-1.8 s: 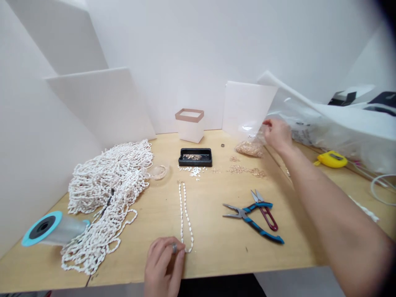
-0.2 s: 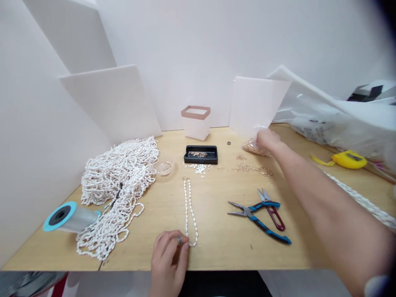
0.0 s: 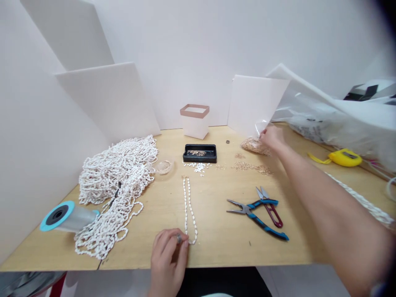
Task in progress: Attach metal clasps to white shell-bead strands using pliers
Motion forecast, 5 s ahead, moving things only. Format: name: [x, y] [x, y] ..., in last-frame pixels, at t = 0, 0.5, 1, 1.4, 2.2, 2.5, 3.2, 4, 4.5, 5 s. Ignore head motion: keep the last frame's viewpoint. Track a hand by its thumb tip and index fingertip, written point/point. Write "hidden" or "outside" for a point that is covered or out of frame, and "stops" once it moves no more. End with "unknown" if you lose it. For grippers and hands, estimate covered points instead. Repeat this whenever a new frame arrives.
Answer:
left hand: [183, 242]/[186, 245] [183, 244]/[185, 246] [200, 195]/[199, 190] [196, 191]/[193, 192] [198, 222]/[195, 224] [190, 222]/[185, 222] [177, 238]/[177, 242] [192, 216]/[193, 213] [193, 211]/[194, 210] [190, 210]/[191, 211]
right hand: [257, 136]/[261, 133] [264, 122]/[264, 123] [208, 181]/[209, 180] [197, 195]/[198, 193] [230, 162]/[228, 164] [225, 163]/[228, 164] [229, 165]/[230, 167] [194, 212]/[197, 216] [197, 207]/[196, 211] [193, 209]/[194, 212]

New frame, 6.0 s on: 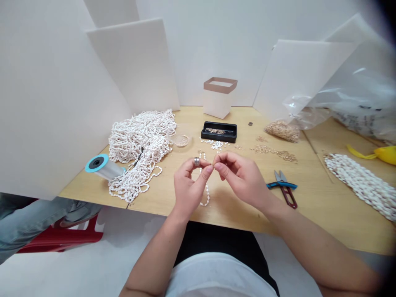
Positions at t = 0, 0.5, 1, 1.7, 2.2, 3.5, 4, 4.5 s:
blue-handled needle-nose pliers: [273, 188] [273, 188] [267, 191] [250, 177] [250, 177] [244, 171] [243, 170] hidden
tiny gold jump ring: [213, 164] [215, 168] [213, 167] [210, 166] [211, 166] [203, 167] [199, 169] [195, 168]
left hand: [211, 167]/[210, 167] [211, 168]/[210, 169] [209, 164]/[207, 165] [208, 166]/[206, 169] [209, 166]/[206, 169] [187, 162]/[190, 182] [185, 160]/[187, 182] [194, 157]/[185, 179]
right hand: [214, 165]/[214, 168] [223, 169]/[222, 170] [267, 195]/[263, 185] [260, 187]/[248, 170] [258, 187]/[246, 171] [253, 178]/[238, 169] [251, 177]/[236, 167] unknown

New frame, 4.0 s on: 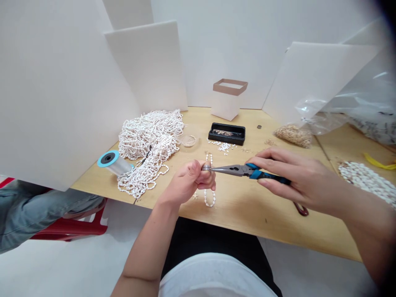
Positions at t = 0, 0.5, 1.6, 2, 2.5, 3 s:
left hand: [198, 159]/[197, 181] [206, 156]/[194, 178] [207, 160]/[195, 181] [212, 160]/[198, 183] stops

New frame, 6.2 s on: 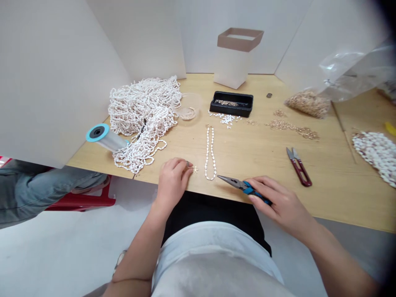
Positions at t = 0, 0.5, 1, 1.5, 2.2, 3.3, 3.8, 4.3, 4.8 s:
blue-handled needle-nose pliers: [247, 187] [244, 184] [243, 184] [244, 181] [244, 178] [248, 172] [248, 172] stops
small starfish charm: [196, 169] [195, 170] [193, 170] hidden hidden [218, 168] stops
tiny gold jump ring: [217, 175] [214, 174] [214, 174] [215, 171] [214, 169] [221, 166] stops
left hand: [193, 170]/[192, 172] [195, 172]/[194, 172] [194, 172]/[191, 170] [193, 172]/[191, 174] [194, 173]/[192, 175] [218, 169]/[214, 172] [216, 168]/[212, 171] [218, 171]/[214, 171] [218, 171]/[221, 166]
right hand: [251, 196]/[244, 186] [247, 191]/[241, 182] [247, 192]/[240, 182] [249, 189]/[241, 180] [248, 184]/[239, 177] [253, 180]/[239, 173] [253, 179]/[240, 174] [254, 178]/[240, 174] [255, 177]/[239, 170]

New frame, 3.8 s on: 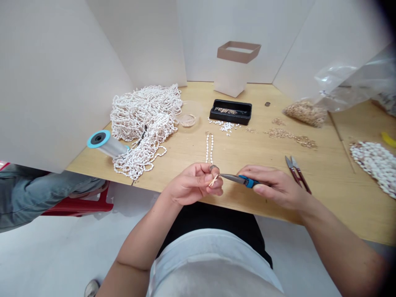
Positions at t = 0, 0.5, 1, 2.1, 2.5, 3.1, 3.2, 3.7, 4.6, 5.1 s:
blue-handled needle-nose pliers: [247, 181] [249, 182] [249, 179] [246, 184] [247, 179] [251, 176] [252, 176] [259, 171] [262, 168] [261, 167]
small starfish charm: [214, 181] [214, 181] [213, 181] [217, 179] [217, 177] [219, 175] [219, 174] hidden hidden hidden
left hand: [215, 179]/[211, 180] [216, 182]/[213, 181] [217, 183]/[220, 175] [212, 174]/[212, 175] [217, 173]/[215, 177] [216, 170]/[214, 176] [216, 170]/[214, 176] [215, 171]/[214, 177] stops
right hand: [252, 189]/[239, 184] [253, 188]/[239, 183] [254, 188]/[238, 179] [251, 192]/[236, 184] [250, 188]/[237, 179] [255, 185]/[242, 174] [257, 184]/[244, 172] [266, 178]/[251, 166] [269, 175]/[255, 163] [270, 174]/[256, 162]

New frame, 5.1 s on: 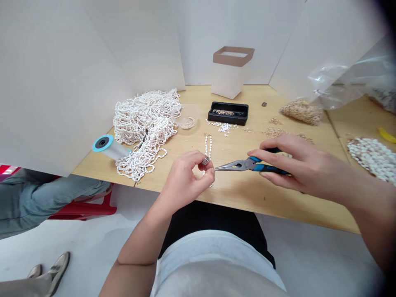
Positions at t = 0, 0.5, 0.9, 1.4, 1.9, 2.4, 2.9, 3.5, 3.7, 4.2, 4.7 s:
left hand: [210, 170]/[210, 176] [210, 171]/[211, 177] [208, 171]/[208, 175] [210, 169]/[209, 174] [210, 184]/[210, 183] [212, 182]/[211, 179] [216, 173]/[224, 169] [216, 175]/[213, 174] [216, 175]/[214, 173] [215, 173]/[212, 174] [207, 172]/[207, 176]
right hand: [265, 171]/[250, 160] [267, 172]/[251, 160] [264, 170]/[250, 160] [264, 169]/[250, 159] [264, 170]/[248, 159] [265, 169]/[247, 162] [262, 167]/[246, 159] [261, 172]/[245, 162] [261, 175]/[244, 164] [259, 176]/[243, 165] [257, 174]/[247, 163]

